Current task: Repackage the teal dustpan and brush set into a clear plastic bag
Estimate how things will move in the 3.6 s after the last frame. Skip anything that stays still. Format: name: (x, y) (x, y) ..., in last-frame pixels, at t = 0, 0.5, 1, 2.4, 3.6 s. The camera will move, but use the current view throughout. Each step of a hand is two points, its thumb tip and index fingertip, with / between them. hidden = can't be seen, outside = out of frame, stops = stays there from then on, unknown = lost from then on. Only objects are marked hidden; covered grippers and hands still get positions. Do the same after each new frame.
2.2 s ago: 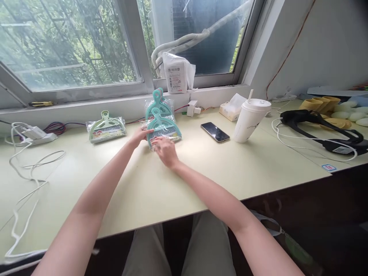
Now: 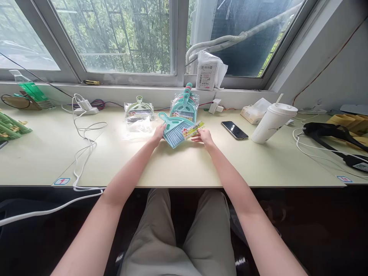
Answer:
teal dustpan: (175, 130) (181, 141) (180, 138) (190, 145) (194, 149)
teal hand brush: (173, 129) (182, 138) (209, 124) (196, 140) (195, 146)
colorful label card: (193, 130) (222, 134) stops
left hand: (167, 124)/(169, 128) (180, 128)/(181, 134) (173, 127)/(174, 133) (182, 138)/(178, 146) (177, 140)/(180, 142)
right hand: (199, 128)/(196, 131) (188, 130)/(187, 134) (212, 119)/(205, 121) (194, 135)/(195, 134) (187, 142)/(189, 141)

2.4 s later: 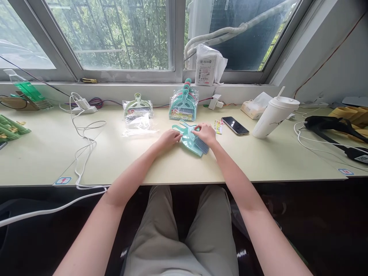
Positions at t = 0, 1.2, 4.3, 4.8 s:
teal dustpan: (190, 142) (194, 146) hidden (180, 123)
teal hand brush: (195, 136) (195, 142) hidden (178, 120)
colorful label card: (219, 127) (219, 127) (200, 130) (188, 127)
right hand: (193, 131)/(195, 130) (186, 138)/(189, 138) (200, 127)/(200, 128) (179, 132)/(181, 122)

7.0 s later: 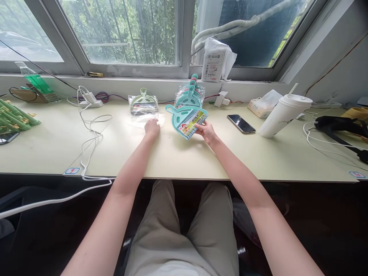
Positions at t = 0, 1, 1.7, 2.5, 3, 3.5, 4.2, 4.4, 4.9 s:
teal dustpan: (186, 120) (187, 124) (190, 116) (192, 108) (193, 107) (193, 107) (190, 110) (190, 110) (187, 112)
teal hand brush: (184, 118) (185, 122) (188, 114) (190, 106) (191, 104) (191, 105) (188, 107) (188, 107) (184, 110)
colorful label card: (193, 124) (194, 125) (196, 120) (199, 116) (201, 117) (199, 118) (200, 117) (199, 116) (198, 119)
clear plastic bag: (145, 122) (166, 115) (175, 102) (189, 97) (191, 100) (190, 101) (187, 103) stops
left hand: (160, 125)/(160, 122) (173, 119)/(177, 119) (173, 111)/(162, 101) (183, 118)/(186, 114) (190, 118)/(189, 114) unknown
right hand: (195, 125)/(196, 121) (196, 127)/(197, 122) (196, 121)/(199, 118) (198, 119)/(202, 116) (198, 117)/(202, 113) (198, 119)/(202, 115) (196, 120)/(200, 116) (196, 120)/(200, 117) (192, 122)/(197, 118)

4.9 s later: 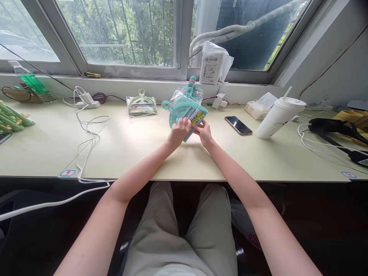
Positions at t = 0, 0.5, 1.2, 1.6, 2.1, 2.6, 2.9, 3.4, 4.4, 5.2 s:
teal dustpan: (185, 113) (184, 116) (182, 120) (183, 118) (178, 125) (179, 124) (179, 124) (176, 123) (192, 111) (195, 107)
teal hand brush: (183, 112) (182, 114) (180, 119) (181, 116) (176, 124) (176, 123) (177, 123) (173, 122) (190, 109) (193, 105)
colorful label card: (196, 120) (197, 119) (193, 122) (194, 120) (189, 126) (188, 124) (189, 124) (192, 122) (196, 119) (200, 116)
clear plastic bag: (183, 106) (182, 107) (177, 112) (177, 110) (169, 118) (169, 119) (169, 119) (169, 121) (190, 115) (193, 113)
left hand: (191, 124)/(193, 124) (191, 128)/(196, 121) (188, 129)/(193, 114) (188, 129)/(193, 116) (186, 126)/(191, 112) (189, 125)/(190, 109) (187, 125)/(187, 111) (188, 130)/(198, 117) (192, 124)/(188, 115) (192, 121)/(196, 119)
right hand: (191, 124)/(195, 120) (191, 124)/(194, 120) (191, 124)/(192, 120) (192, 123)/(193, 119) (187, 126)/(188, 121) (187, 126)/(188, 122) (187, 126)/(188, 122) (185, 127)/(187, 122) (198, 119)/(201, 116) (201, 118)/(203, 114)

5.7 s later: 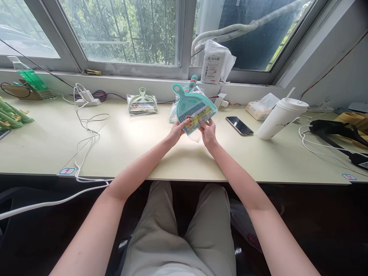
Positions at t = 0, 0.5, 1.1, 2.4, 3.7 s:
teal dustpan: (193, 108) (192, 109) (192, 110) (184, 109) (191, 110)
teal hand brush: (191, 106) (190, 107) (190, 107) (182, 107) (191, 107)
colorful label card: (198, 118) (196, 118) (197, 119) (187, 115) (191, 120)
left hand: (190, 120)/(190, 116) (189, 125)/(189, 117) (191, 125)/(190, 117) (177, 121)/(180, 118) (182, 119)/(186, 120)
right hand: (199, 119)/(202, 115) (198, 119)/(201, 114) (195, 123)/(201, 115) (212, 116)/(209, 114) (206, 117)/(205, 115)

